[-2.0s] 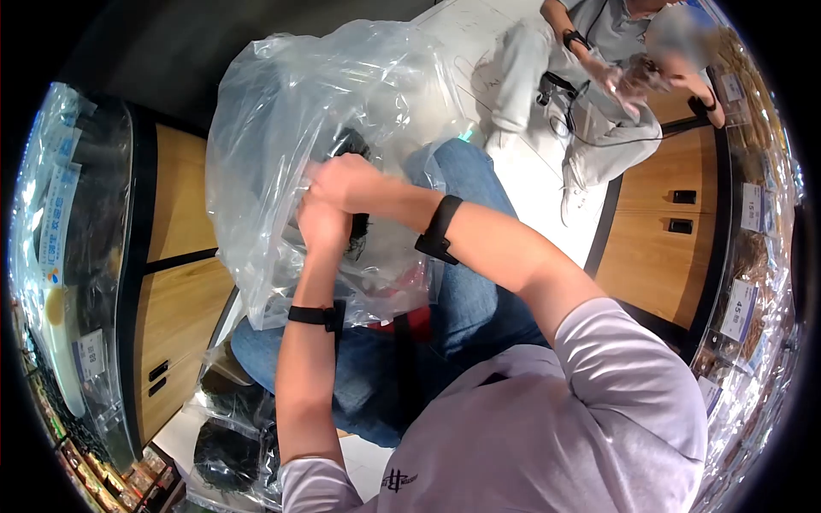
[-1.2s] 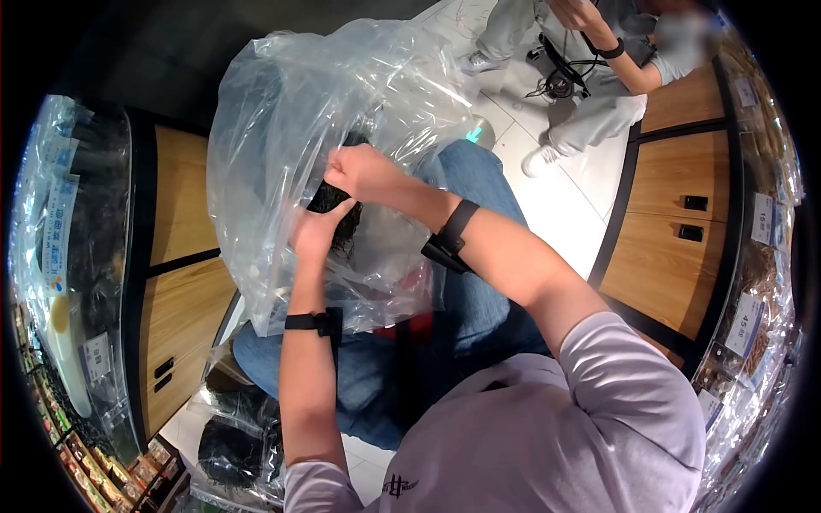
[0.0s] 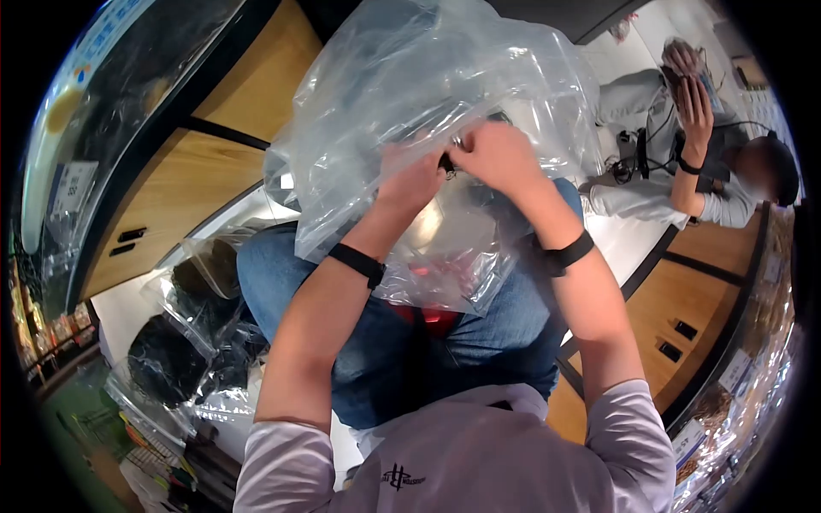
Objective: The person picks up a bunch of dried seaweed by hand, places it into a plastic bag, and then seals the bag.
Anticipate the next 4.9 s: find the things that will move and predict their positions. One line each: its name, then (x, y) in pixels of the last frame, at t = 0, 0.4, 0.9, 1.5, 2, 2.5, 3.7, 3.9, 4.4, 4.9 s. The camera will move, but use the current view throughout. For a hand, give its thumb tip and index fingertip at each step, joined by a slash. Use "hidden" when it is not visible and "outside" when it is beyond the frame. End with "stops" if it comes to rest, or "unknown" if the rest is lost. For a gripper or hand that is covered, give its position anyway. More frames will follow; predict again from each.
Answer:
bunch of dried seaweed: (444, 156) (442, 157) (426, 153) (401, 152) (439, 155) (443, 154) (415, 126) (437, 127) (433, 155) (432, 159)
small clear zip bag: (446, 159) (446, 158) (430, 152) (405, 153) (441, 158) (446, 155) (422, 130) (440, 131) (436, 155) (435, 160)
left hand: (438, 167)/(441, 138) (427, 159)/(425, 139) (426, 160)/(427, 154) (429, 150)/(428, 130) (437, 136)/(414, 109) (450, 116)/(408, 98) (442, 117)/(453, 111) (447, 132)/(445, 110) (423, 138)/(417, 104) (412, 119)/(402, 104)
right hand: (456, 146)/(470, 147) (425, 114)/(437, 99) (408, 115)/(419, 105) (390, 133)/(395, 125) (450, 162)/(473, 138) (455, 153)/(462, 148) (427, 125)/(429, 115) (413, 146)/(417, 128) (437, 153)/(446, 125) (457, 162)/(464, 125)

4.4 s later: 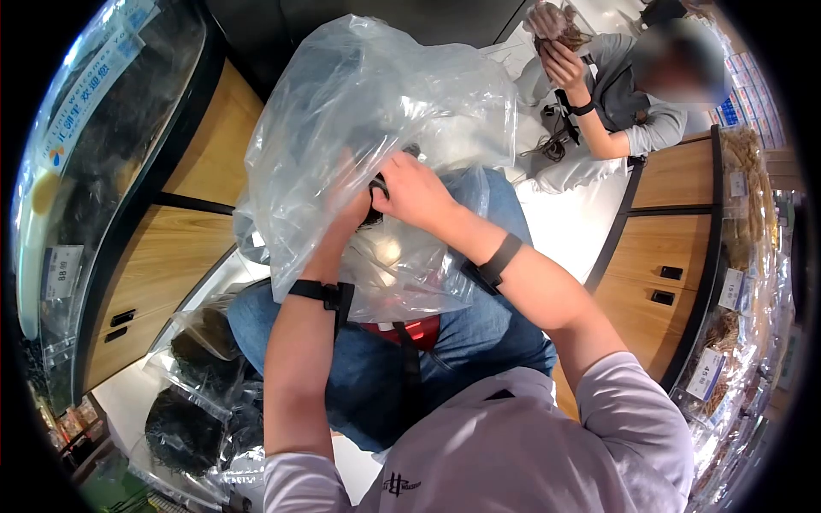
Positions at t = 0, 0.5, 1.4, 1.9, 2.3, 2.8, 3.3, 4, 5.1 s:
bunch of dried seaweed: (376, 186) (376, 190) (388, 171) (396, 171) (405, 165) (400, 173) (392, 176) (397, 183) (389, 168)
small clear zip bag: (378, 186) (379, 190) (390, 174) (396, 173) (405, 167) (401, 176) (393, 182) (398, 190) (389, 180)
left hand: (365, 174)/(352, 145) (351, 160)/(340, 148) (399, 198)/(401, 175) (387, 206)/(398, 174) (396, 199)/(409, 170) (398, 173)/(387, 140) (399, 177)/(367, 144) (396, 168)/(347, 130) (336, 188)/(332, 191)
right hand: (378, 184)/(379, 157) (397, 187)/(395, 153) (397, 169)/(391, 133) (384, 194)/(367, 160) (383, 197)/(370, 163) (407, 143)/(401, 160) (401, 146)/(395, 155) (409, 146)/(400, 152) (424, 143)/(427, 156)

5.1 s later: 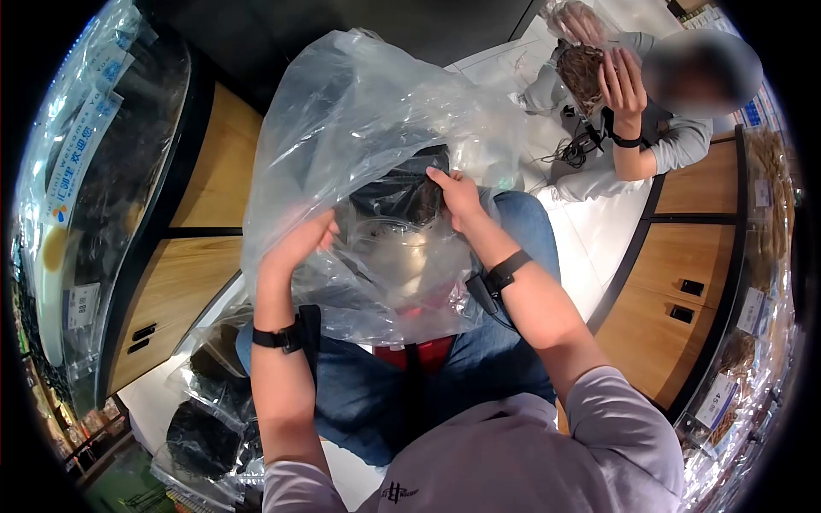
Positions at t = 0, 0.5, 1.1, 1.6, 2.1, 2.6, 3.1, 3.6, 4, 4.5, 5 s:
bunch of dried seaweed: (395, 192) (391, 200) (395, 204) (391, 208) (391, 214) (388, 212) (387, 214) (397, 204) stops
small clear zip bag: (395, 205) (393, 211) (396, 217) (393, 220) (394, 234) (390, 230) (390, 232) (398, 223) stops
left hand: (337, 223)/(334, 224) (356, 178)/(349, 184) (347, 184)/(351, 183) (338, 171)/(343, 178) (341, 169)/(343, 170) (356, 173)/(338, 157) (352, 156)/(334, 146) (351, 177)/(345, 201) (355, 181)/(352, 200) (347, 184)/(365, 189) (342, 185)/(350, 186)
right hand: (431, 165)/(435, 178) (431, 163)/(432, 173) (423, 174)/(419, 176) (423, 171)/(414, 177) (421, 162)/(412, 172) (425, 159)/(414, 171) (413, 161)/(403, 170) (430, 147)/(418, 162) (423, 175)/(413, 188) (433, 161)/(420, 177) (428, 166)/(418, 178)

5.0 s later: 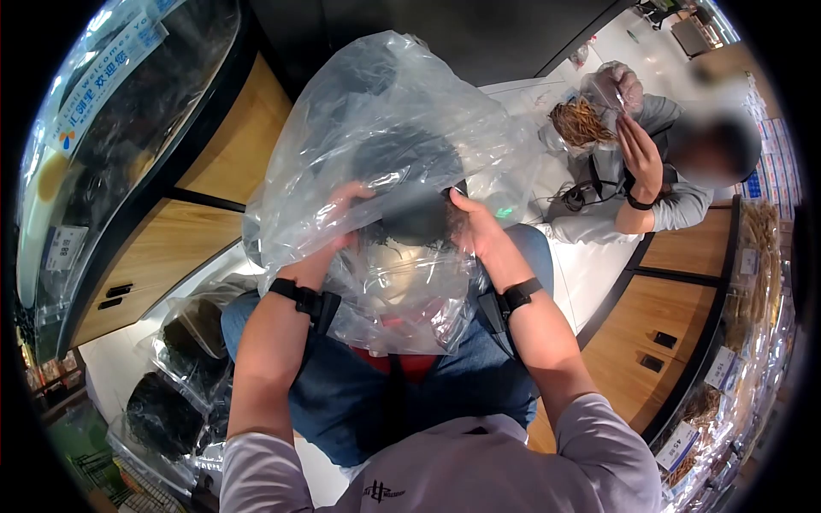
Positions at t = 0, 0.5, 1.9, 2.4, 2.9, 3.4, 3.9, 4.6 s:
left hand: (361, 184)/(367, 187) (365, 189)/(368, 197) (374, 175)/(372, 194) (372, 176)/(371, 179) (376, 165)/(358, 153) (371, 169)/(373, 179) (377, 176)/(383, 187) (375, 186)/(376, 200)

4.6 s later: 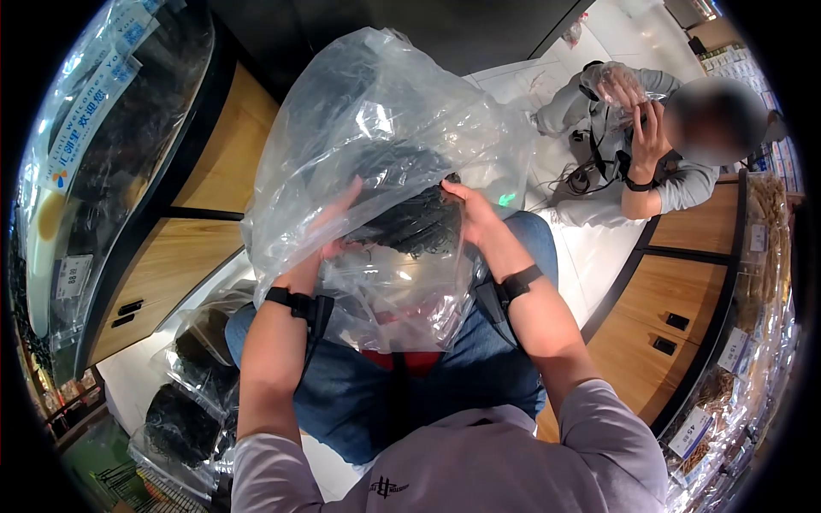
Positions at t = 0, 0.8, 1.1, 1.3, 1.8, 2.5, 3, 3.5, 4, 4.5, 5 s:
bunch of dried seaweed: (403, 215) (404, 223) (404, 226) (407, 222) (415, 224) (323, 112) (275, 80) (228, 144) (321, 203) (355, 271) (407, 233)
small clear zip bag: (403, 230) (405, 241) (403, 243) (406, 239) (415, 229) (327, 105) (283, 67) (249, 124) (331, 185) (353, 278) (410, 192)
large translucent plastic sack: (382, 180) (382, 180) (382, 180) (382, 180) (382, 180) (375, 191) (369, 182) (325, 179) (385, 213) stops
left hand: (366, 187)/(369, 199) (361, 183)/(369, 191) (360, 182)/(364, 187) (368, 164)/(355, 163) (369, 230)/(370, 170) (287, 167)/(260, 139) (254, 121)/(226, 97) (204, 204)/(169, 161) (305, 280)/(265, 227) (333, 342)/(257, 254) (378, 259)/(298, 209)
right hand: (446, 176)/(432, 184) (444, 175)/(426, 188) (446, 172)/(429, 183) (451, 170)/(431, 180) (467, 179)/(443, 191) (495, 220)/(541, 194) (524, 208)/(526, 224) (627, 67)/(608, 78) (564, 253)/(630, 180) (423, 281)/(429, 207) (463, 222)/(508, 159)

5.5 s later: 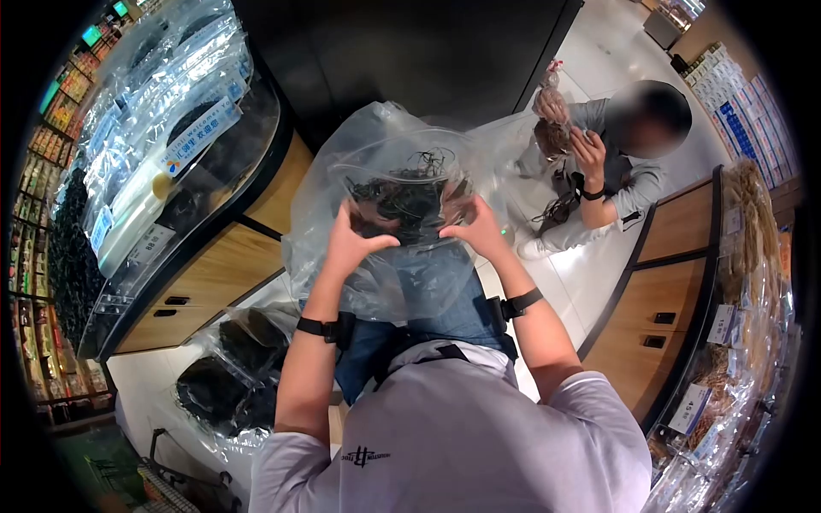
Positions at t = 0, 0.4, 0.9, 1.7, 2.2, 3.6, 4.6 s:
bunch of dried seaweed: (408, 205) (410, 199) (412, 196) (415, 203) (416, 209) (412, 239) (420, 243)
small clear zip bag: (408, 190) (411, 184) (410, 183) (415, 188) (418, 195) (408, 232) (416, 233)
left hand: (394, 233)/(368, 197) (394, 226)/(363, 195) (406, 221)/(368, 191) (393, 219)/(363, 185) (352, 168)/(351, 162) (394, 207)/(394, 199) (393, 209)/(392, 199)
right hand: (441, 229)/(454, 197) (438, 216)/(459, 193) (444, 222)/(467, 186) (451, 210)/(471, 175) (493, 171)/(492, 153) (415, 201)/(417, 190) (412, 210)/(415, 198)

